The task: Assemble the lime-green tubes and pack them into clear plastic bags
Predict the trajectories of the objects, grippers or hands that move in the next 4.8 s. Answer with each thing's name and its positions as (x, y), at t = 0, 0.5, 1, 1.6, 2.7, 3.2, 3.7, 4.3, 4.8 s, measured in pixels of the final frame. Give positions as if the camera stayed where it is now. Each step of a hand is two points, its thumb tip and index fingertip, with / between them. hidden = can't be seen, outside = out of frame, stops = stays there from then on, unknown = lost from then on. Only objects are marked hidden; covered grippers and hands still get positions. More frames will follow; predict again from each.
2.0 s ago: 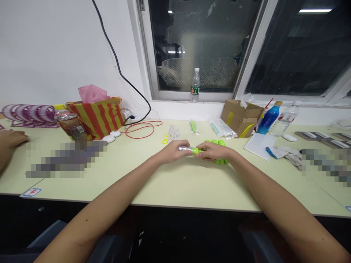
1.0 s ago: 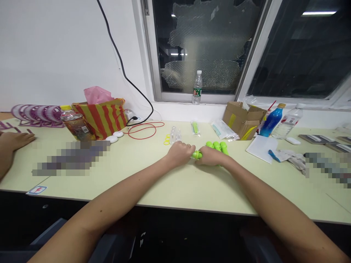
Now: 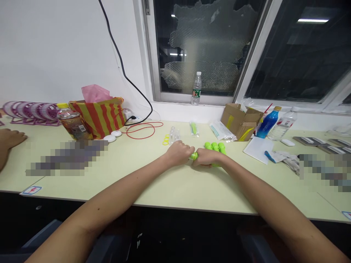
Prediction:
lime-green tube: (195, 156) (191, 153) (200, 145) (192, 134) (174, 118) (183, 122) (184, 125) (187, 127) (188, 134)
clear plastic bag with teal label: (220, 131) (220, 131) (220, 131) (216, 130) (202, 155) (211, 172) (215, 170) (216, 172) (221, 164)
left hand: (185, 154)/(187, 155) (182, 153)/(183, 152) (191, 153)/(187, 153) (190, 146)/(183, 148) (182, 134)/(183, 130) (188, 139)/(187, 136) (187, 141)/(187, 140) (188, 144)/(189, 140) (181, 147)/(179, 136)
right hand: (195, 166)/(200, 167) (195, 155)/(195, 154) (218, 126)/(216, 126) (220, 127)/(220, 125) (209, 139)/(199, 145) (197, 151)/(188, 150) (200, 151)/(191, 151) (199, 151)/(190, 154) (207, 139)/(198, 144)

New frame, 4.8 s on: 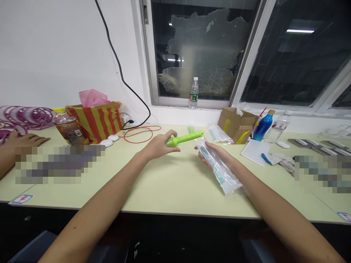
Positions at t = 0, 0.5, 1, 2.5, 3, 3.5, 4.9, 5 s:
lime-green tube: (186, 138) (182, 138) (182, 143) (201, 157) (203, 158) (205, 160) (210, 166) (209, 164)
clear plastic cap: hidden hidden hidden (189, 136) (189, 137) (193, 139) (202, 139) (200, 137)
clear plastic bag with teal label: (219, 167) (221, 165) (225, 176) (220, 191) (227, 195) (224, 194) (218, 192) (218, 191)
left hand: (180, 151)/(177, 140) (176, 147)/(174, 139) (172, 145)/(175, 138) (187, 139)/(195, 136) (188, 141)/(195, 137) (191, 144)/(200, 139) (203, 136)/(203, 132) (202, 135)/(201, 130)
right hand: (205, 143)/(196, 148) (205, 146)/(202, 148) (202, 153)/(194, 157) (200, 146)/(192, 151) (203, 150)/(193, 146) (204, 146)/(196, 145) (209, 141)/(200, 141) (208, 140)/(200, 141)

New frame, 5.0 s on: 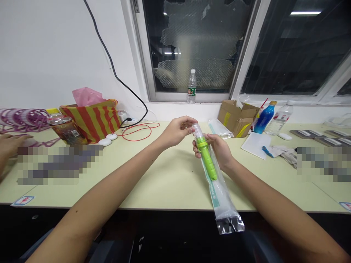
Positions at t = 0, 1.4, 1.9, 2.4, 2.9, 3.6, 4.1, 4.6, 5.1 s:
lime-green tube: (208, 159) (209, 161) (211, 162) (212, 170) (215, 184) (196, 163) stops
clear plastic cap: (198, 132) (200, 133) (202, 134) (203, 141) (208, 153) (196, 139) (192, 139) stops
clear plastic bag with teal label: (217, 186) (219, 188) (221, 190) (219, 190) (218, 189) (196, 161) stops
left hand: (199, 130)/(199, 124) (201, 131)/(200, 125) (203, 132)/(203, 128) (202, 136)/(204, 134) (204, 141)/(210, 140) (196, 127)/(193, 126) (189, 128)/(189, 129) (187, 129)/(188, 129) (190, 132)/(189, 130)
right hand: (206, 135)/(197, 136) (205, 138)/(197, 138) (206, 137)/(198, 137) (205, 137)/(198, 138) (207, 135)/(202, 135) (201, 117)/(195, 119) (195, 130)/(193, 127) (194, 132)/(193, 129) (195, 133)/(193, 130)

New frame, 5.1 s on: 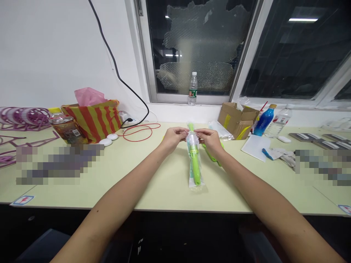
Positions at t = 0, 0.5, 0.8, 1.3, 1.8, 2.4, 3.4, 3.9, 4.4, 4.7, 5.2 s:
lime-green tube: (195, 165) (196, 166) (194, 167) (195, 164) (198, 165) (200, 164) (201, 131) (202, 127) (200, 128) (198, 129) (195, 129)
clear plastic cap: (192, 141) (193, 141) (193, 143) (193, 140) (195, 142) (196, 140) (188, 122) hidden hidden hidden hidden
clear plastic bag with teal label: (195, 163) (196, 163) (194, 164) (195, 160) (198, 163) (199, 161) (200, 131) (202, 129) (200, 130) (199, 130) (196, 129)
left hand: (191, 133)/(190, 131) (190, 135)/(192, 134) (188, 136)/(191, 138) (188, 135)/(187, 134) (194, 136)/(188, 141) (196, 136)/(192, 140) (192, 136)/(190, 139) (196, 152)/(197, 154) stops
right hand: (197, 134)/(194, 131) (198, 136)/(197, 134) (200, 138)/(198, 138) (199, 134)/(197, 135) (198, 138)/(200, 139) (200, 136)/(204, 141) (211, 137)/(210, 139) (201, 126)/(203, 126) (201, 130)/(203, 132) (200, 134)/(201, 134) (198, 129)/(200, 129)

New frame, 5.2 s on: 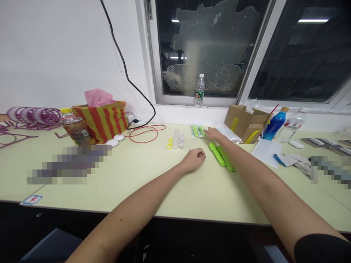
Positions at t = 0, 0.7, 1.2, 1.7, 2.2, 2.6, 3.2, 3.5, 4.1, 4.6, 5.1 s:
lime-green tube: (217, 154) (212, 152) (208, 151) (205, 155) (205, 159) (205, 159) (205, 159) (206, 158) (204, 158) (208, 162) (211, 163)
small yellow ring: (169, 148) (169, 147) (170, 146) (182, 141) (193, 149) (195, 148) (194, 150) (196, 150) (194, 149) (196, 147) (198, 145)
left hand: (205, 157)/(205, 159) (182, 139)/(182, 134) (170, 148)/(169, 148) (179, 141)/(180, 143) (196, 149)/(194, 152) (195, 148)/(192, 148) (193, 152)/(194, 147) (193, 153)/(197, 151) (192, 146)/(191, 150) stops
right hand: (205, 131)/(207, 131) (209, 152)/(212, 149) (211, 157)/(207, 151) (201, 158)/(197, 144) (200, 159)/(195, 144) (200, 160)/(196, 146) (198, 158)/(195, 149) (199, 156)/(196, 147) (196, 154)/(191, 148) (196, 149)/(194, 151) (200, 146)/(197, 147)

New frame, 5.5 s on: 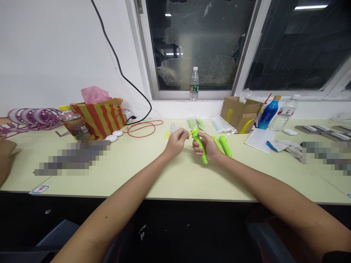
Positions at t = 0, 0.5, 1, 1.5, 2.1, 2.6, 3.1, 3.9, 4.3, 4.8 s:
lime-green tube: (200, 146) (202, 148) (206, 144) (204, 150) (200, 151) (200, 153) (200, 154) (202, 149) (205, 151) (201, 153)
small yellow ring: (193, 131) (195, 133) (200, 128) (195, 136) (193, 136) stops
left hand: (188, 133)/(188, 138) (191, 135)/(191, 137) (181, 132)/(179, 132) (193, 140)/(193, 135) (189, 140)/(188, 141) (190, 143)/(186, 147) (189, 146)/(185, 151) (187, 145)/(186, 149) (189, 141)/(188, 140) (186, 143)/(185, 146)
right hand: (197, 134)/(194, 138) (194, 140)/(198, 141) (203, 131)/(199, 134) (198, 136)/(194, 144) (196, 135)/(191, 145) (194, 137)/(192, 148) (193, 138)/(193, 149) (199, 132)/(194, 143) (197, 135)/(195, 146) (192, 138)/(193, 147)

